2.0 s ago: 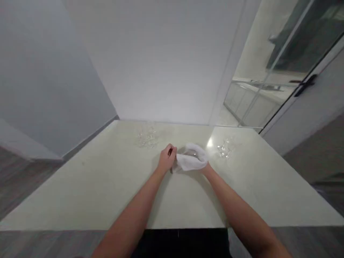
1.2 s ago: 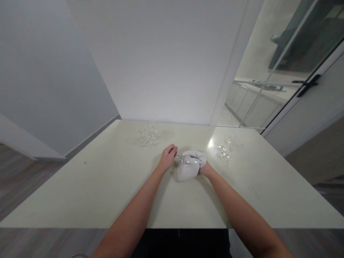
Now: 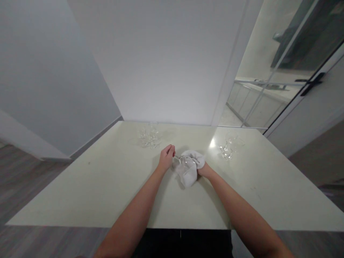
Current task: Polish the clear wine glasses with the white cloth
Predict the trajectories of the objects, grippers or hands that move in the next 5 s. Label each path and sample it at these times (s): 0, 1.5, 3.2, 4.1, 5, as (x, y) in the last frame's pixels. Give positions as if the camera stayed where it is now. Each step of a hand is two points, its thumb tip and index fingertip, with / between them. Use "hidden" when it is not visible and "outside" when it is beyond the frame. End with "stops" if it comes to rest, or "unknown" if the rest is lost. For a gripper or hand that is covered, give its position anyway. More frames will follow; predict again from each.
white cloth: (190, 170) (197, 153) (189, 171) (187, 174) (191, 173)
clear wine glass: (184, 161) (189, 148) (184, 155) (186, 156) (184, 153)
left hand: (175, 146)/(174, 155) (181, 149)/(179, 152) (183, 152)/(184, 146) (186, 155)/(186, 148) (183, 151)/(185, 146)
right hand: (186, 163)/(184, 157) (202, 148)/(193, 145) (184, 165)/(184, 164) (183, 167)/(183, 168) (188, 163)/(186, 165)

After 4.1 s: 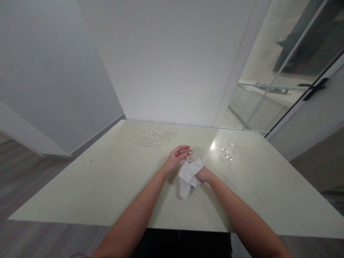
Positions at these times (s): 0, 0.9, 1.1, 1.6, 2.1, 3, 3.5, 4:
white cloth: (189, 176) (193, 175) (194, 163) (191, 160) (199, 159) (191, 166) hidden hidden
clear wine glass: (188, 157) (186, 154) (182, 154) (182, 150) (192, 163) (163, 144) (231, 160) (234, 164)
left hand: (189, 156)/(189, 149) (186, 152)/(188, 147) (184, 149)/(182, 143) (184, 151)/(179, 140) (197, 171)/(195, 152) (175, 144)/(162, 135) (239, 163)/(233, 150) (247, 170)/(233, 160)
right hand: (185, 168)/(185, 169) (190, 164)/(188, 167) (189, 160)/(186, 157) (194, 153)/(188, 150) (195, 157)/(192, 154) (195, 158)/(191, 157) unknown

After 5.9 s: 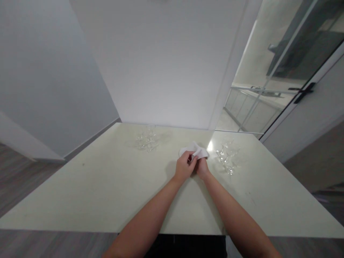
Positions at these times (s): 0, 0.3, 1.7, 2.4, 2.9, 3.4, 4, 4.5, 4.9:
white cloth: (196, 151) (197, 152) (190, 159) (192, 161) (193, 163) (193, 165) (193, 166) stops
clear wine glass: (152, 143) (152, 143) (153, 144) (188, 163) (189, 164) (189, 164) (189, 160) stops
left hand: (197, 158)/(196, 155) (199, 162)/(199, 159) (162, 144)/(157, 144) (191, 164)/(191, 165) (190, 162)/(188, 167) (189, 160)/(187, 166) (185, 158)/(185, 159) (184, 157)/(183, 159) (187, 161)/(184, 157)

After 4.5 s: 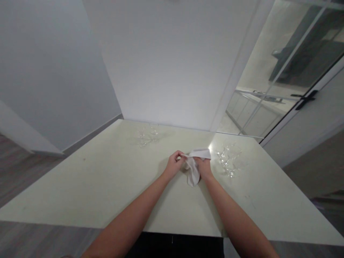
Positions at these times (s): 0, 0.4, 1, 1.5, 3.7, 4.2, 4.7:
white cloth: (194, 166) (193, 168) (196, 166) (194, 166) (193, 172) (191, 172) (196, 159)
clear wine glass: (189, 160) (189, 160) (191, 160) (190, 158) (186, 166) (184, 164) (194, 159)
left hand: (186, 157)/(184, 159) (189, 162)/(186, 157) (189, 162)/(188, 159) (187, 160)/(185, 159) (177, 150)/(174, 159) (177, 148)/(174, 157) (191, 166)/(187, 164)
right hand: (194, 156)/(196, 153) (200, 152)/(198, 152) (202, 151)/(199, 152) (197, 153)/(198, 152) (185, 165)/(185, 164) (186, 164)/(185, 161) (211, 150)/(199, 149)

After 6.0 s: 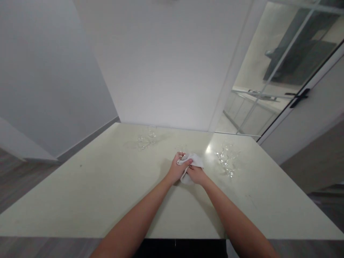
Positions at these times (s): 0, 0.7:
white cloth: (193, 164) (187, 173)
left hand: (191, 161)/(186, 157) (180, 157)/(189, 151)

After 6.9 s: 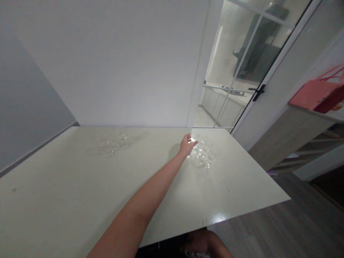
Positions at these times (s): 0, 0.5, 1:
left hand: (198, 142)/(191, 134) (197, 143)/(189, 135) (185, 146)/(179, 140)
right hand: (183, 253)/(187, 256) (183, 251)/(188, 257) outside

